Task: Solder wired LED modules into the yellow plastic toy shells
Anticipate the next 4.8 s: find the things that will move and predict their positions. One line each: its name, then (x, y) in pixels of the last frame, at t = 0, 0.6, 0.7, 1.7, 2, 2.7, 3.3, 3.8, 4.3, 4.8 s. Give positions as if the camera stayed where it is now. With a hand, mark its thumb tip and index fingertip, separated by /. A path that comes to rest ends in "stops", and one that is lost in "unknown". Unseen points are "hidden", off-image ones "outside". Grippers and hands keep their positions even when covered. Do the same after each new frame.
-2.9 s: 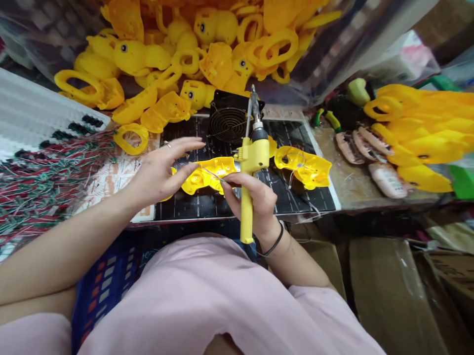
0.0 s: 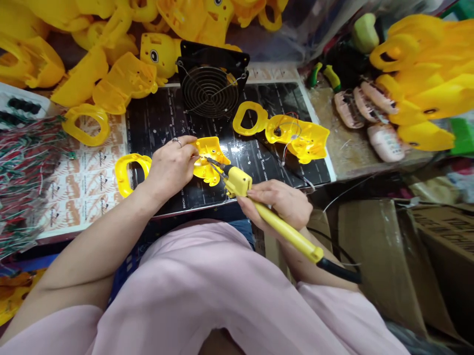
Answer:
yellow soldering gun: (243, 187) (255, 185) (250, 185) (262, 183) (252, 185) (235, 182) (251, 180) (236, 183) (266, 169) (256, 152)
right hand: (239, 194)/(249, 201) (247, 192)/(256, 202) (249, 192)/(258, 200) (259, 189)/(267, 175) (248, 191)/(257, 199) (231, 189)/(238, 199) (248, 185)/(256, 197) (233, 187)/(240, 200) (249, 199)/(283, 161) (232, 174)/(229, 160)

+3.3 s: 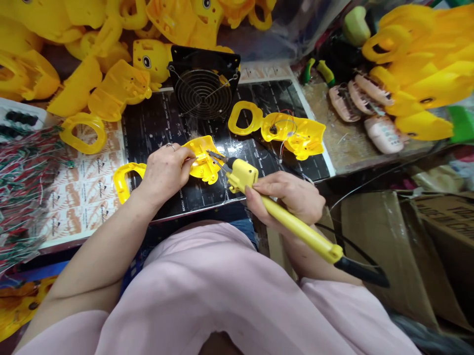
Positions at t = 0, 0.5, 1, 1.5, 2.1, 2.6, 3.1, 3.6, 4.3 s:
yellow soldering gun: (247, 180) (232, 183) (260, 168) (251, 152) (239, 151) (245, 177) (240, 177) (254, 167) (268, 153)
right hand: (244, 185)/(253, 197) (230, 188)/(237, 200) (245, 199)/(276, 160) (229, 175)/(224, 161) (211, 179)/(215, 167) (242, 186)/(246, 165) (239, 185)/(234, 169) (250, 176)/(257, 153) (241, 195)/(254, 151)

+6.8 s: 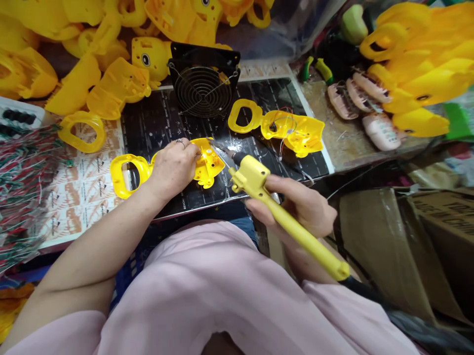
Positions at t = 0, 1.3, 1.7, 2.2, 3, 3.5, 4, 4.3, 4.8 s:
yellow soldering gun: (254, 179) (354, 152) (319, 151) (260, 150) (250, 155) (215, 151) (227, 138) (228, 144) (232, 148)
yellow plastic toy shell: (199, 165) (294, 143) (291, 135) stops
yellow plastic toy shell: (108, 96) (108, 96) (105, 101) (166, 180) (175, 172) stops
wired LED module: hidden hidden hidden hidden outside (165, 167) (176, 165) (176, 170) (183, 169)
left hand: (191, 156)/(195, 156) (155, 151)/(159, 143) (106, 127)/(109, 120) (152, 199)/(160, 182) unknown
right hand: (244, 203)/(263, 179) (293, 158)/(314, 159) unknown

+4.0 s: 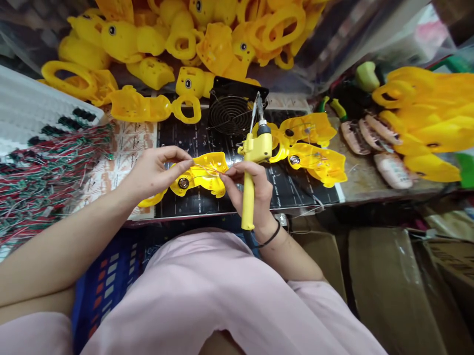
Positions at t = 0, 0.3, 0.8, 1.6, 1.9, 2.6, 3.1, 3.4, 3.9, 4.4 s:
yellow soldering gun: (256, 153) (255, 158) (259, 161) (270, 152) (265, 158) (267, 191) (303, 203) (257, 201) (250, 198) (262, 197)
yellow plastic toy shell: (194, 176) (194, 176) (194, 176) (203, 172) (203, 173) (200, 175) (210, 174) stops
wired LED module: (206, 169) (204, 173) (213, 172) (218, 175) (218, 175) (195, 160) (213, 169) stops
left hand: (197, 160)/(191, 163) (191, 169)/(194, 159) (215, 177)/(218, 174) (218, 177)/(215, 179) (214, 177)/(215, 179) (215, 160)/(194, 160) (206, 167)/(205, 169) stops
right hand: (222, 177)/(231, 168) (221, 178)/(227, 173) (220, 180)/(228, 176) (220, 183)/(240, 168) (221, 181)/(234, 173) (228, 208)/(237, 205) (300, 215)/(318, 188) (251, 209)/(261, 204) (246, 205)/(254, 212) (249, 209)/(266, 198)

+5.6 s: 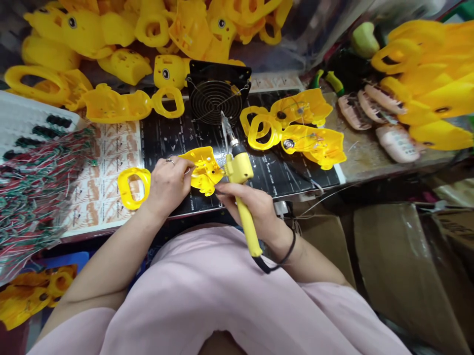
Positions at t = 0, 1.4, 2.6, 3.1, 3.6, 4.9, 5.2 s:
yellow soldering gun: (239, 174) (234, 190) (275, 172) (392, 120) hidden (236, 166) (222, 162)
yellow plastic toy shell: (194, 170) (194, 167) (218, 164) (329, 114) (325, 112) stops
yellow plastic toy shell: (127, 105) (127, 105) (127, 105) (132, 106) (148, 189) (185, 177) (174, 177)
wired LED module: hidden hidden hidden hidden hidden outside (78, 161)
left hand: (188, 165)/(190, 168) (189, 170)/(190, 173) (174, 169)/(173, 145) (125, 128)/(131, 121) (126, 172)/(138, 183) outside (53, 152)/(72, 156)
right hand: (221, 197)/(214, 190) (229, 204)/(241, 202) (246, 188)/(250, 186) (341, 115)/(355, 135) unknown

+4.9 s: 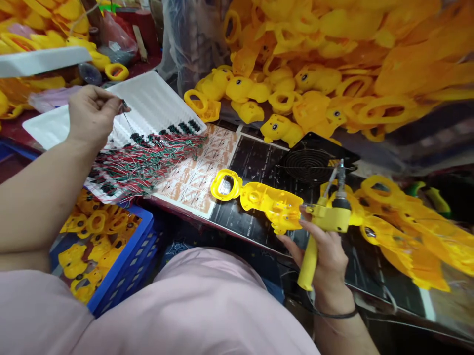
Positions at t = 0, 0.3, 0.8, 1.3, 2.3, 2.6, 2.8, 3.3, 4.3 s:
yellow soldering gun: (327, 220) (326, 211) (330, 198) (338, 199) (379, 215) (372, 222) (361, 229) (369, 259) (351, 252)
yellow plastic toy shell: (261, 200) (262, 197) (277, 197) (277, 197) (277, 197) (277, 197) (277, 197) (279, 201) (277, 201)
wired LED module: (124, 109) (225, 155) (277, 194) (288, 201) (300, 189) (280, 176) (280, 187) (279, 198) (279, 199)
left hand: (130, 94)/(117, 103) (225, 145)/(221, 149) (278, 175)/(270, 172) (279, 200)/(279, 201) (328, 173)/(283, 173) (316, 170)/(274, 166) (293, 193)/(275, 189) (277, 199)/(273, 198) (274, 199)/(271, 197)
right hand: (278, 231)/(296, 218) (278, 223)/(292, 211) (287, 208)/(302, 204) (291, 207)/(309, 204) (312, 216)/(333, 215) (320, 223)/(336, 222) (319, 232)/(325, 231) (357, 265)/(392, 255) (338, 256)/(352, 269)

